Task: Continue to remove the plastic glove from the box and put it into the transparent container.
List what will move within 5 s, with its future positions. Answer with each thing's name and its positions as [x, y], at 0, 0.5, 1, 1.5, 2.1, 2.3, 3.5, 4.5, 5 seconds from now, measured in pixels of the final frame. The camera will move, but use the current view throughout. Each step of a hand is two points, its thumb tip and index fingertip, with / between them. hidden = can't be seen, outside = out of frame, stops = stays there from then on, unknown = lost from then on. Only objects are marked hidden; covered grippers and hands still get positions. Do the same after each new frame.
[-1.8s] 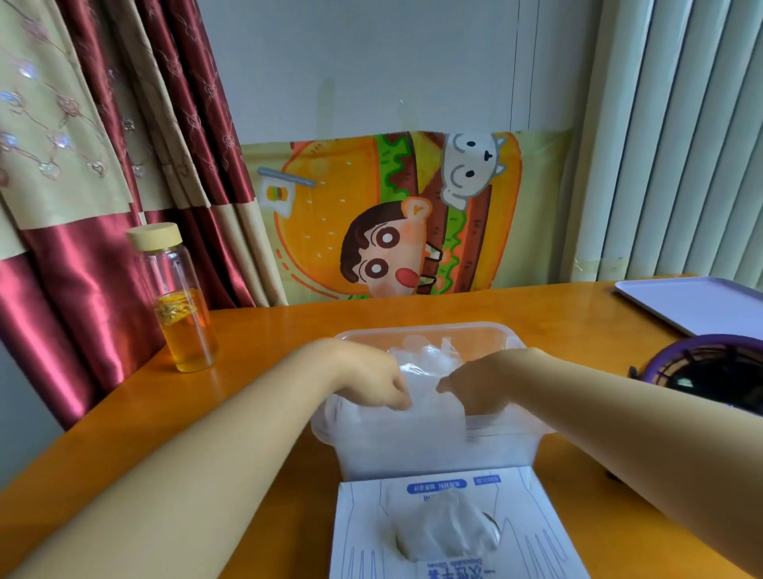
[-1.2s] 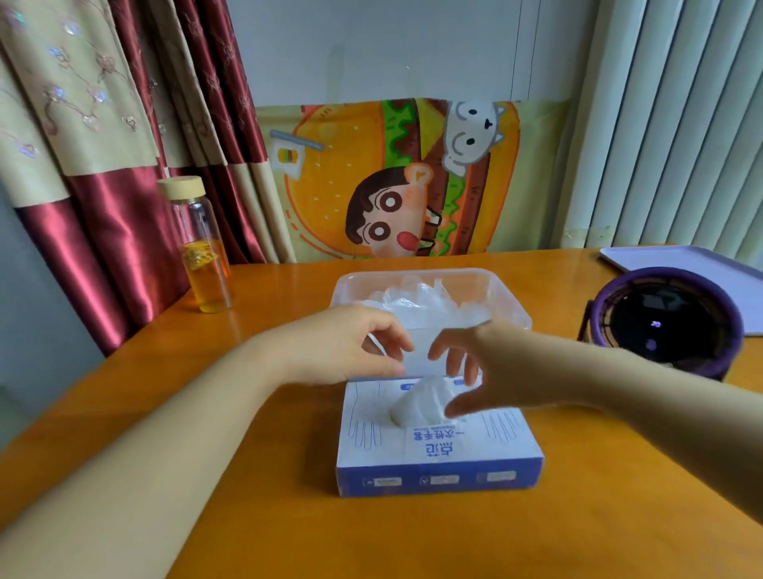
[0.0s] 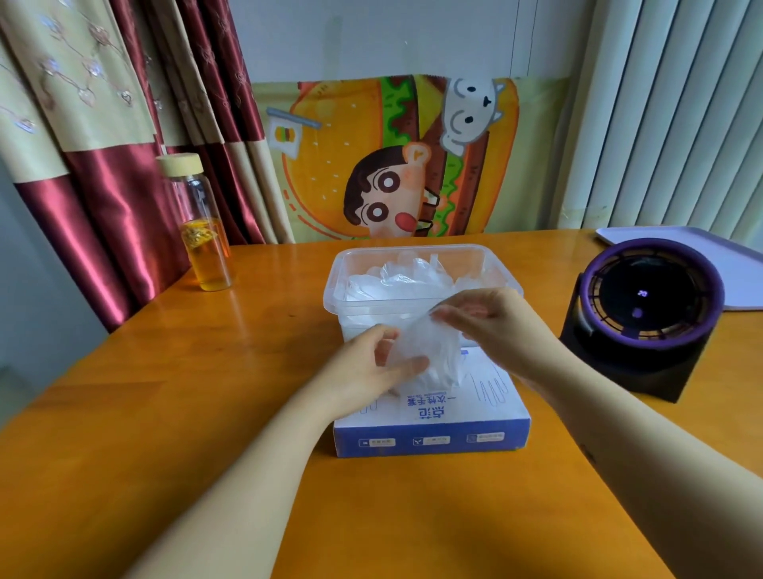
clear plastic glove: [427, 349] [447, 303] [426, 247] [398, 258] [431, 284] [428, 288] hidden hidden hidden
clear plastic glove: hidden hidden [422, 371] [422, 371] [422, 371] [422, 371] [422, 371] [426, 371] [442, 316]
left hand: [435, 353]/[414, 338] [418, 332]/[405, 311] [383, 193]/[395, 227] [367, 229]/[374, 241] [420, 291]/[419, 272] [410, 313]/[412, 292] [364, 260]/[377, 256] [429, 398]/[424, 347] [432, 397]/[423, 343]
right hand: [434, 307]/[424, 309] [442, 199]/[435, 208] [438, 151]/[437, 150] [446, 226]/[439, 218] [473, 269]/[451, 263] [450, 257]/[439, 247] [440, 273]/[431, 268] [436, 319]/[421, 318] [445, 204]/[434, 211]

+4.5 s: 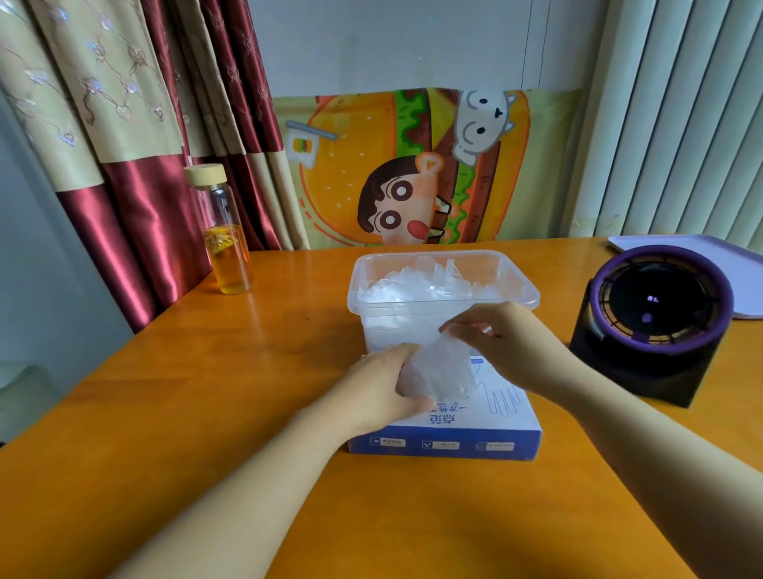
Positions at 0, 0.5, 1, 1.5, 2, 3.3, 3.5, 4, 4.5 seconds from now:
clear plastic glove: [439, 370] [454, 317] [443, 284] [382, 257] [365, 264] [434, 287] [433, 298] [431, 289] hidden
left hand: [441, 397]/[436, 348] [444, 396]/[435, 344] [430, 252]/[407, 221] [371, 199]/[371, 213] [303, 228]/[313, 231] [431, 308]/[421, 294] [416, 317]/[418, 311] [413, 289]/[409, 297] [435, 360]/[436, 328]
right hand: [448, 320]/[434, 320] [458, 211]/[448, 218] [417, 199]/[405, 199] [409, 207]/[413, 214] [409, 217]/[388, 184] [443, 301]/[429, 268] [465, 318]/[438, 291] [463, 313]/[443, 298] [441, 388]/[425, 335]

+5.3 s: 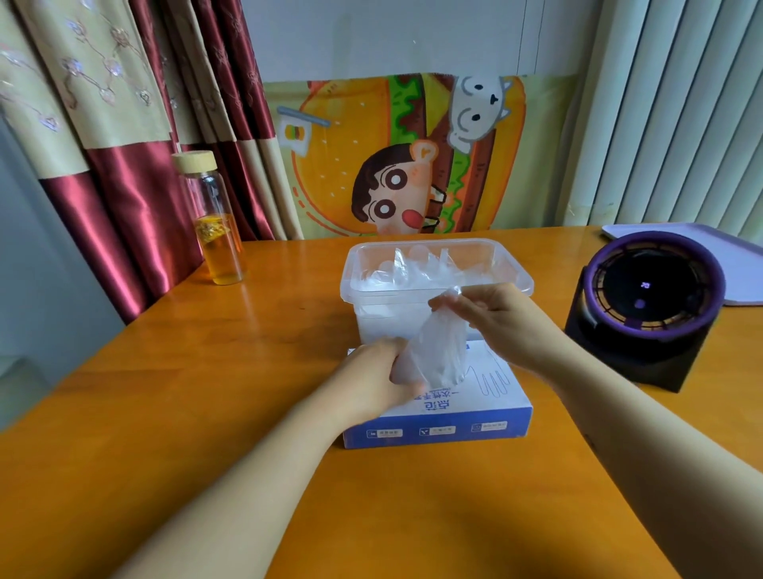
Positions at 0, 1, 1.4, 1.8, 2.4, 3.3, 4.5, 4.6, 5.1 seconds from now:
clear plastic glove: [434, 346] [429, 233] [385, 226] [386, 235] [401, 258] [426, 291] hidden hidden hidden
clear plastic glove: hidden [429, 351] [429, 351] [429, 351] [429, 351] [429, 351] [434, 342] [438, 341] [436, 269]
left hand: [430, 380]/[427, 364] [436, 238]/[388, 169] [392, 177]/[368, 203] [387, 178]/[382, 195] [331, 180]/[337, 166] [398, 302]/[410, 291] [447, 371]/[449, 354] [437, 378]/[439, 360] [454, 351]/[442, 321]
right hand: [442, 291]/[424, 300] [419, 145]/[398, 171] [421, 165]/[433, 154] [412, 204]/[405, 177] [444, 242]/[446, 200] [462, 298]/[436, 280] [439, 342]/[454, 345] [448, 310]/[450, 323] [446, 169]/[441, 192]

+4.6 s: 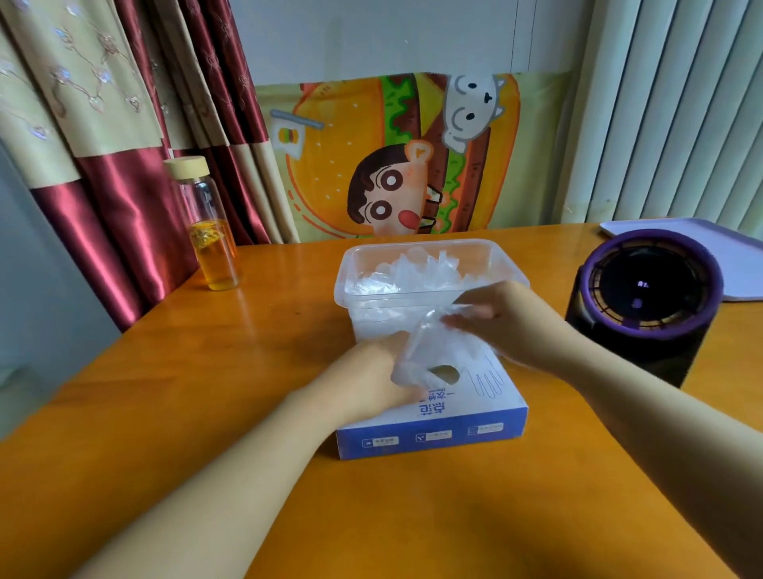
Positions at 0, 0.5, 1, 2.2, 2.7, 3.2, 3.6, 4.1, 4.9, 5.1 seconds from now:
clear plastic glove: [432, 346] [427, 273] [404, 286] [430, 282] [423, 293] [421, 296] [408, 281] hidden hidden hidden
clear plastic glove: hidden hidden [410, 380] [410, 380] [410, 380] [410, 380] [410, 380] [408, 377] [431, 332] [437, 311]
left hand: [432, 383]/[434, 364] [448, 357]/[436, 325] [377, 239]/[371, 223] [392, 304]/[408, 288] [400, 310]/[400, 300] [398, 305]/[407, 296] [379, 256]/[394, 250] [417, 388]/[418, 369] [421, 366]/[413, 353] [426, 351]/[405, 320]
right hand: [442, 314]/[444, 328] [435, 172]/[430, 195] [369, 203]/[393, 217] [454, 300]/[456, 276] [447, 307]/[419, 282] [452, 303]/[425, 295] [446, 276]/[430, 260] [415, 387]/[419, 378] [458, 274]/[442, 290] [445, 242]/[431, 264]

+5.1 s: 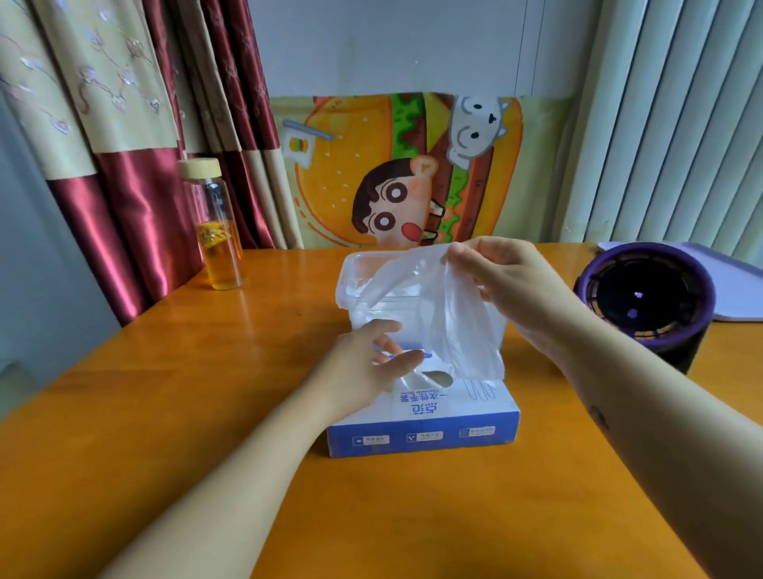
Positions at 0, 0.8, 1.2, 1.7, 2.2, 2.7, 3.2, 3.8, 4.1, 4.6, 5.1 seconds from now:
clear plastic glove: [439, 308] [389, 281] [399, 250] [439, 277] [436, 292] [430, 284] hidden hidden hidden hidden hidden
clear plastic glove: [414, 381] [414, 381] [414, 381] [414, 381] [414, 381] [414, 381] [403, 373] [410, 324] [425, 321] [376, 273] [406, 249]
left hand: [427, 348]/[406, 320] [371, 212]/[372, 223] [339, 223]/[332, 227] [426, 289]/[437, 271] [398, 312]/[429, 288] [419, 286]/[421, 268] [404, 386]/[411, 344] [414, 409]/[408, 359] [407, 320]/[403, 288] [369, 244]/[370, 234] [378, 223]/[381, 228]
right hand: [449, 241]/[435, 263] [415, 282]/[419, 294] [440, 243]/[440, 201] [447, 289]/[442, 245] [461, 315]/[435, 285] [457, 299]/[444, 273] [412, 380]/[410, 374] [402, 258]/[401, 266] [427, 235]/[426, 263] [489, 224]/[477, 246] [430, 240]/[429, 225]

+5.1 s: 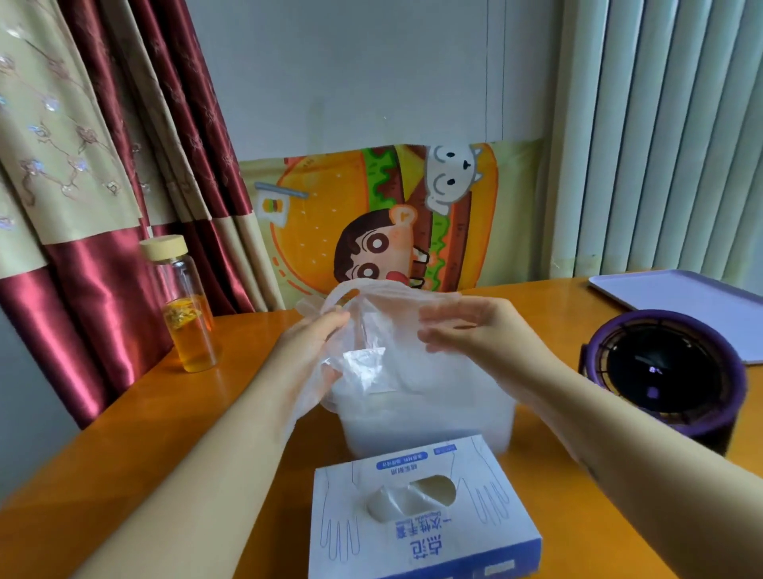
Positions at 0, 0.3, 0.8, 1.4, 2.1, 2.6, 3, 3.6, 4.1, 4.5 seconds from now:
clear plastic glove: [387, 340] [398, 361] [425, 368] [426, 363] hidden hidden hidden hidden hidden hidden
clear plastic glove: [399, 501] [399, 501] [399, 501] [399, 501] [403, 495] [422, 481] [428, 396] [375, 317] [359, 319] [356, 308]
left hand: [354, 311]/[358, 313] [321, 298]/[301, 256] [381, 391]/[401, 373] [411, 364]/[412, 338] [426, 527]/[410, 450] [431, 527]/[416, 468] [432, 475]/[421, 402] [355, 279]/[368, 280] [339, 296]/[360, 296] [342, 285]/[365, 287]
right hand: [414, 333]/[412, 312] [440, 347]/[431, 308] [469, 385]/[463, 371] [447, 340]/[430, 322] [416, 469]/[421, 482] [450, 412]/[446, 420] [446, 323]/[443, 329] [420, 385]/[433, 247] [379, 303]/[389, 249] [383, 298]/[364, 261]

